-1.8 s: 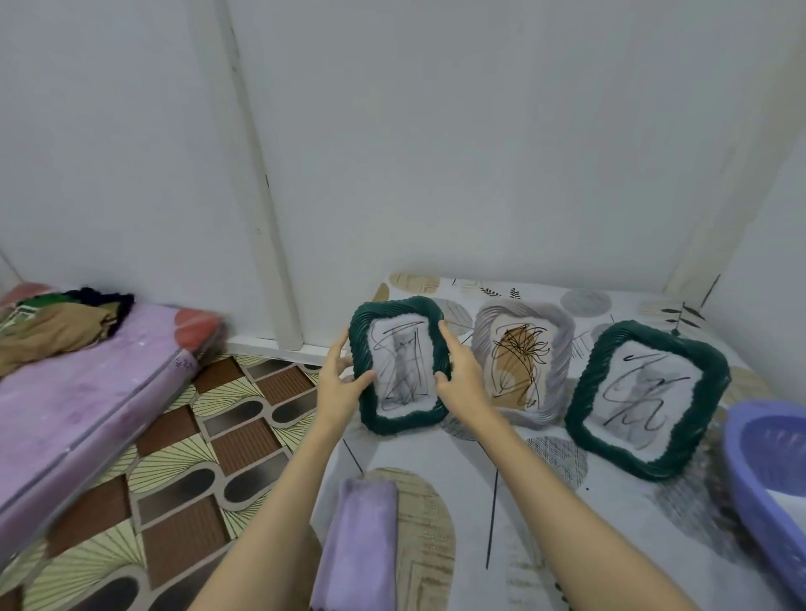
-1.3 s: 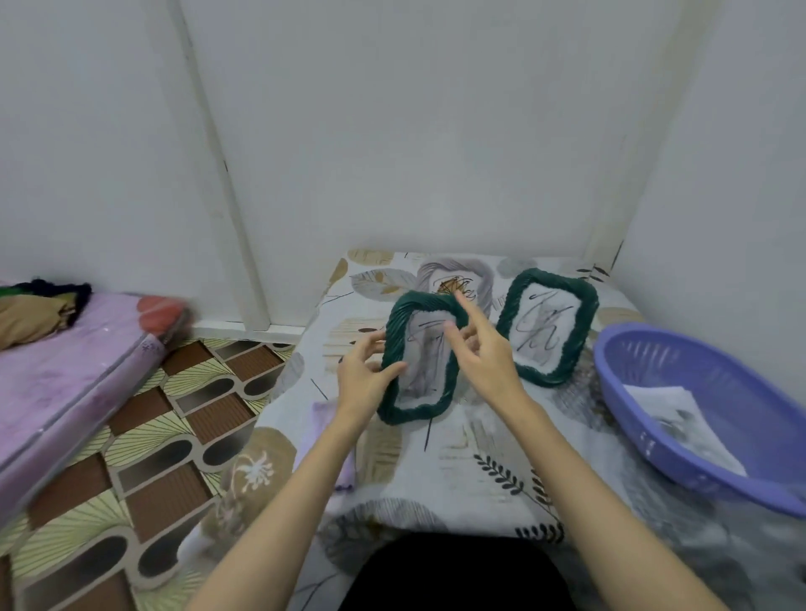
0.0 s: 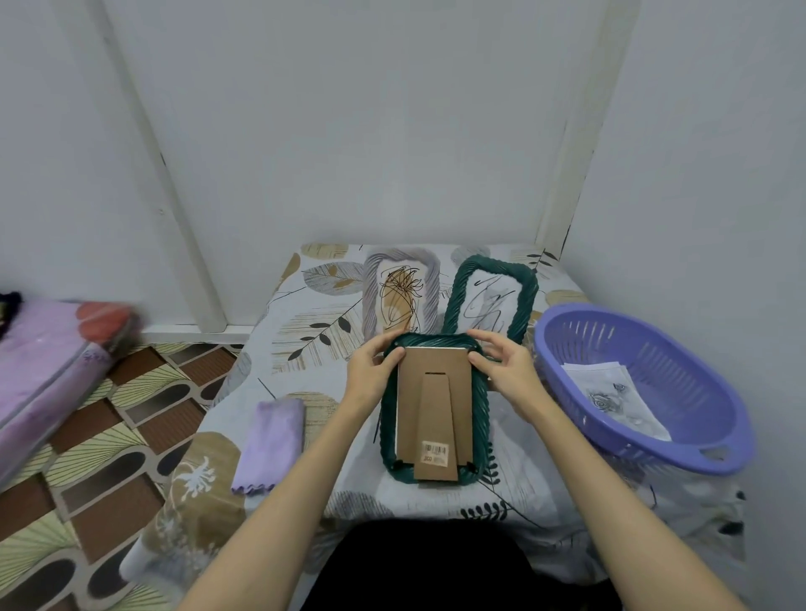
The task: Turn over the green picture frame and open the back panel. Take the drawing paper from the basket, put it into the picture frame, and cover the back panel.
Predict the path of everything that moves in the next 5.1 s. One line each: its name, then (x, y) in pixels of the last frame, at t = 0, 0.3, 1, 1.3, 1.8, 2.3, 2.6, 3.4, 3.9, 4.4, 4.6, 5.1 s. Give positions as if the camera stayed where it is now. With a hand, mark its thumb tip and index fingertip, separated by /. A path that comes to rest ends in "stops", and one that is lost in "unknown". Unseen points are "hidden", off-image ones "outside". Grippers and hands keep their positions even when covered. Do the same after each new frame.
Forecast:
green picture frame: (435, 408) (428, 408) (423, 426) stops
brown cardboard back panel: (435, 409) (428, 408) (422, 421) (420, 421) (420, 423) (420, 423) (418, 421) (413, 400) (379, 388) (352, 422) (341, 430) (334, 429)
lilac towel: (270, 445) (270, 445) (270, 445) (270, 445) (270, 445) (270, 445) (270, 445) (270, 445) (270, 445) (259, 429) (246, 439) (246, 439)
left hand: (401, 348)/(403, 329) (397, 344)/(398, 328) (395, 374)/(379, 352) (408, 436)/(395, 421) (401, 483)/(394, 458) (402, 486)/(397, 474) (401, 424)/(398, 422) (414, 429)/(377, 378) (380, 434)/(381, 398) (283, 424)/(281, 395) (358, 447)/(347, 393) (365, 426)/(354, 395)
right hand: (470, 353)/(465, 329) (462, 347)/(461, 330) (455, 381)/(460, 356) (451, 452)/(449, 415) (453, 484)/(458, 459) (448, 485)/(456, 477) (441, 432)/(445, 438) (429, 426)/(442, 395) (396, 362)/(392, 356) (384, 391)/(366, 386) (376, 395)/(374, 388) (448, 420)/(458, 407)

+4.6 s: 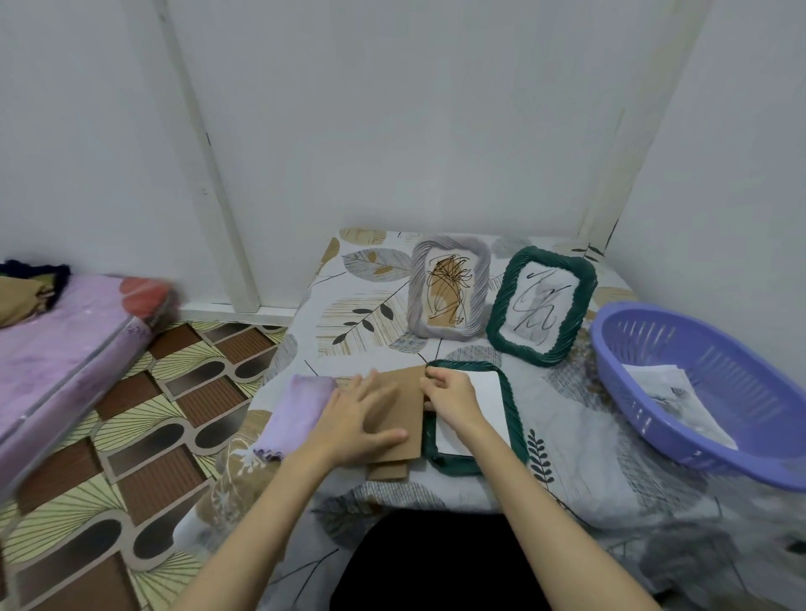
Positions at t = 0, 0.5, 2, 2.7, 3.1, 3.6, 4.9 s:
brown cardboard back panel: (392, 417) (383, 415) (376, 413) stops
paper with gray drawing: (475, 409) (475, 409) (503, 386) (606, 425) (616, 433) (609, 431) (609, 431)
paper with gray flower sketch: (674, 403) (674, 403) (674, 403) (674, 403) (674, 403) (657, 397) (634, 338)
purple plastic basket: (703, 393) (703, 393) (703, 393) (723, 386) (706, 396) (710, 401) (710, 401)
left hand: (414, 435)/(397, 380) (415, 414)/(401, 382) (484, 395)/(480, 356) (590, 435)/(575, 386) (610, 417)/(583, 400) (580, 370)/(569, 358) (573, 319)/(589, 331)
right hand: (426, 384)/(423, 377) (499, 414)/(507, 401) (519, 389)/(521, 381) (668, 390)/(661, 361) (633, 401)/(627, 370) (654, 389)/(651, 375) (629, 367)/(607, 369)

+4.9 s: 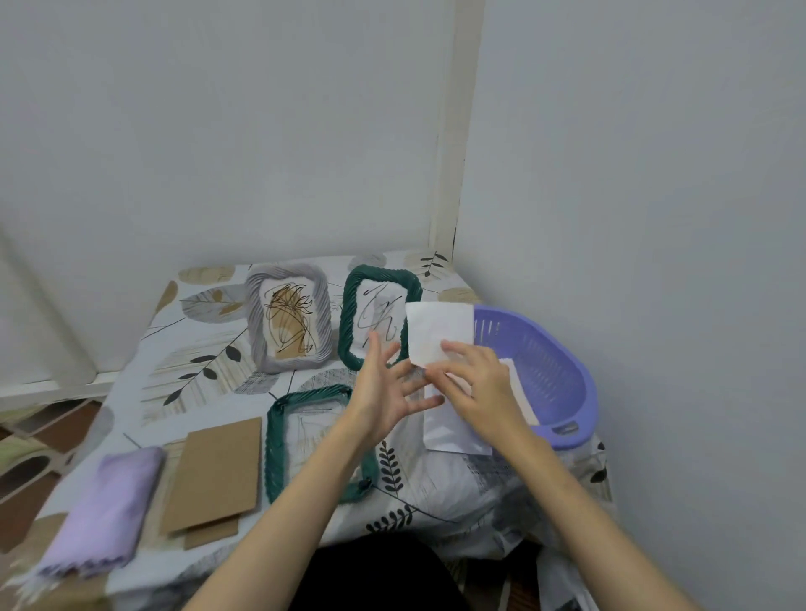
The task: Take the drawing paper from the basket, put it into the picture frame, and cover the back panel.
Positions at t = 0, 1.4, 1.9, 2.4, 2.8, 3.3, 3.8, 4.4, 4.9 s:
brown cardboard back panel: (215, 476) (215, 476) (215, 476) (215, 476) (219, 475) (220, 472) (233, 450) (261, 421) (330, 429)
paper with gray flower sketch: (441, 338) (306, 441) (303, 447) (300, 448) (299, 449) (295, 451) (237, 475) stops
left hand: (384, 332)/(408, 338) (294, 474)/(293, 432) (301, 481)/(287, 419) (301, 481)/(290, 420) (252, 440)/(214, 417) (246, 457)/(198, 433) (191, 403)/(201, 396) (234, 431)/(224, 413) (298, 450)/(294, 411)
right hand: (426, 367)/(423, 371) (351, 458)/(342, 432) (336, 443)/(337, 414) (336, 447)/(338, 417) (335, 447)/(337, 418) (336, 448)/(338, 420) (259, 406)/(269, 381) (289, 412)/(278, 382) (357, 434)/(358, 388)

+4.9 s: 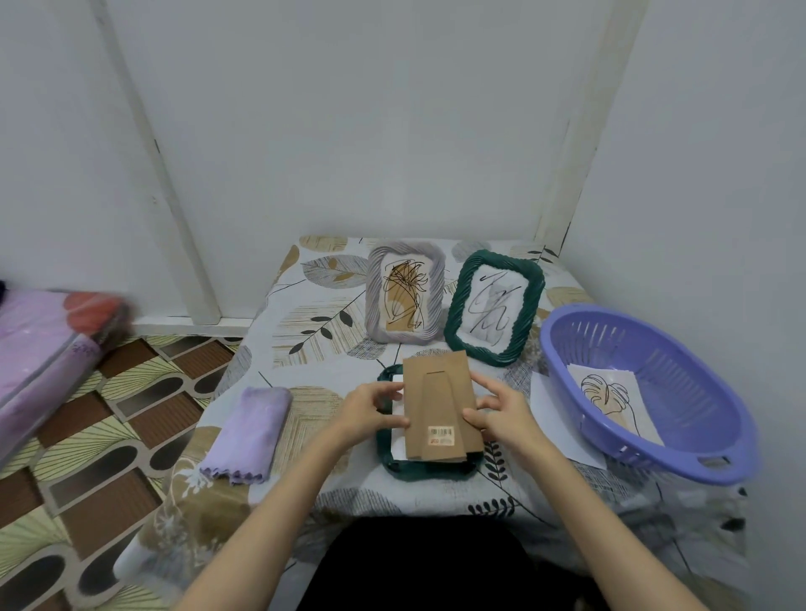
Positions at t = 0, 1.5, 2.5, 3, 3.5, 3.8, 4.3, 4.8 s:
brown cardboard back panel: (440, 406) (427, 416) stops
left hand: (408, 419)/(404, 382) (393, 422)/(391, 399) (403, 430)/(395, 388) (410, 430)/(396, 388) (408, 452)/(396, 391) (409, 451)/(396, 390) (408, 450)/(395, 389) (408, 450)/(402, 394)
right hand: (465, 416)/(468, 372) (450, 417)/(444, 409) (450, 421)/(455, 417) (452, 435)/(455, 392) (452, 437)/(452, 402) (455, 462)/(450, 422) (461, 461)/(449, 426) (463, 465)/(458, 443)

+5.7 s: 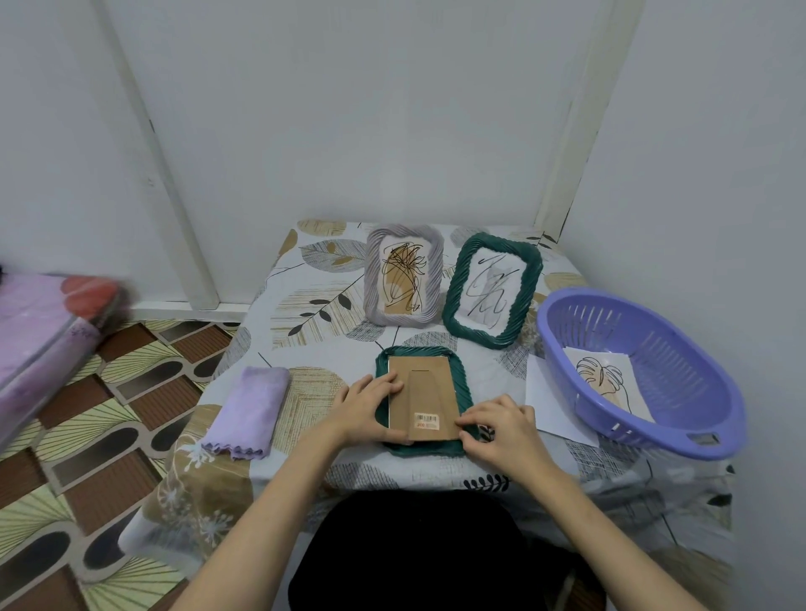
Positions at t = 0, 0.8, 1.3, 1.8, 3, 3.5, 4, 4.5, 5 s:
left hand: (409, 440)/(402, 382) (402, 444)/(402, 392) (403, 433)/(399, 397) (401, 439)/(397, 397) (422, 402)/(413, 370) (424, 401)/(412, 370) (401, 365)/(386, 343) (403, 366)/(395, 351) (402, 366)/(393, 346)
right hand: (458, 428)/(453, 417) (455, 431)/(442, 417) (452, 430)/(442, 418) (453, 428)/(442, 417) (445, 368)/(445, 347) (444, 365)/(453, 351) (445, 373)/(450, 362) stops

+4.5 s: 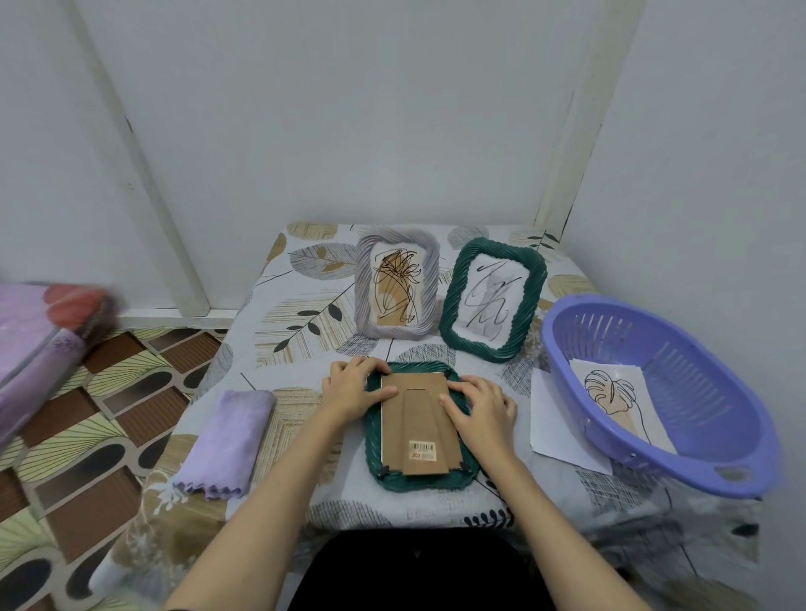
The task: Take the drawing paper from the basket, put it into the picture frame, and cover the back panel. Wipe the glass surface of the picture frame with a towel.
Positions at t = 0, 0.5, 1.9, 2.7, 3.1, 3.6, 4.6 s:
green picture frame: (419, 426) (420, 426) (423, 416) (408, 437) stops
paper with gray flower sketch: hidden hidden (421, 416) (396, 440) stops
lilac towel: (227, 442) (227, 442) (227, 442) (245, 429) (293, 432) (437, 450) (394, 395)
left hand: (397, 385)/(389, 368) (396, 385)/(386, 363) (387, 441)/(375, 390) (237, 421)/(207, 414) (292, 400)/(291, 396) (362, 402)/(356, 390) (389, 486)/(372, 385)
right hand: (443, 392)/(449, 380) (443, 392)/(447, 380) (464, 425)/(458, 390) (458, 457)/(459, 413) (427, 418)/(425, 395) (445, 435)/(443, 402) (409, 402)/(401, 369)

